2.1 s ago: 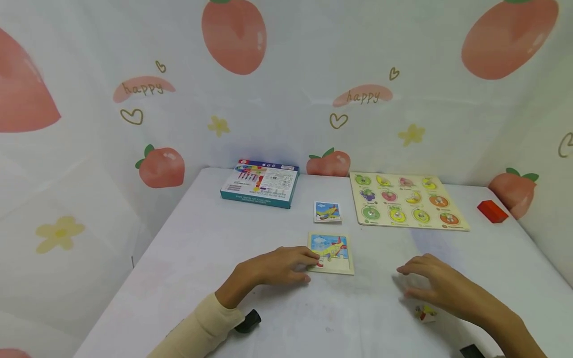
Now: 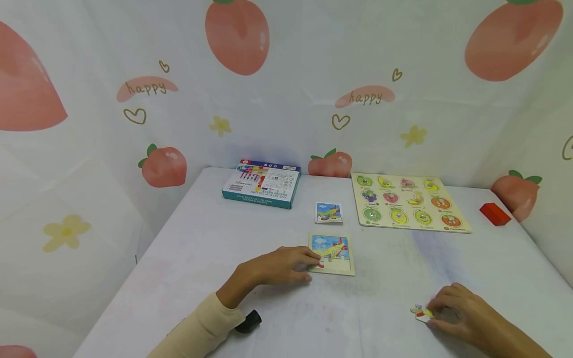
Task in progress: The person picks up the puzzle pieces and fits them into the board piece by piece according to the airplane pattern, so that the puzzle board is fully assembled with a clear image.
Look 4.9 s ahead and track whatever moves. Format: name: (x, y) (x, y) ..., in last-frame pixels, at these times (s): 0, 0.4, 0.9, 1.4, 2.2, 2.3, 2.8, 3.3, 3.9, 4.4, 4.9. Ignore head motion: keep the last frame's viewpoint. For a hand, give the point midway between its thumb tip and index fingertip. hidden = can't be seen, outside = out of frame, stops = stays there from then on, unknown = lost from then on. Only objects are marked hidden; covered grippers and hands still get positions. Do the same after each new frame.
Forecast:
yellow, red and white puzzle piece: (423, 313) (414, 303) (387, 286) (357, 273) (331, 265) stops
left hand: (314, 275) (314, 275) (314, 275) (314, 275) (314, 275) (314, 275) (314, 274) (314, 274) (319, 277) (324, 282) (324, 281)
right hand: (428, 322) (418, 313) (391, 293) (360, 278) (337, 269) (336, 269) (334, 268) (334, 268) (334, 269) (334, 270) (349, 268)

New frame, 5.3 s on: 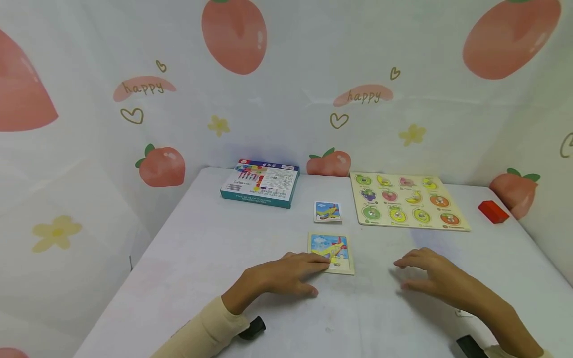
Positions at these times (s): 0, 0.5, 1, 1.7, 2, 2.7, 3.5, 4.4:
yellow, blue and white puzzle piece: (460, 306) (460, 306) (460, 306) (460, 306) (459, 306) (454, 303) (397, 277) (345, 264)
right hand: (395, 283) (450, 296) (461, 306) (462, 314) (462, 313) (457, 311) (399, 287) (349, 271)

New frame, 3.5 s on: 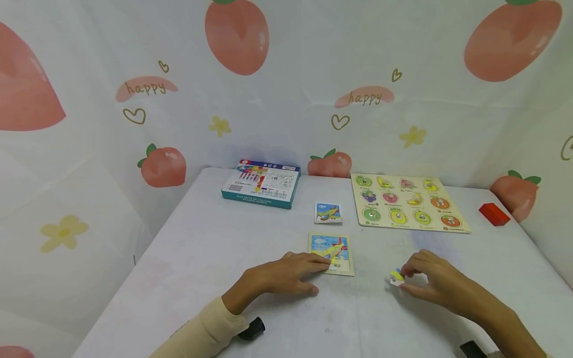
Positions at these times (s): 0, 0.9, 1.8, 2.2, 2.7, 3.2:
yellow, blue and white puzzle piece: (397, 278) (345, 265) (341, 264) (341, 265) (341, 265) hidden
right hand: (399, 288) (349, 272) (344, 270) stops

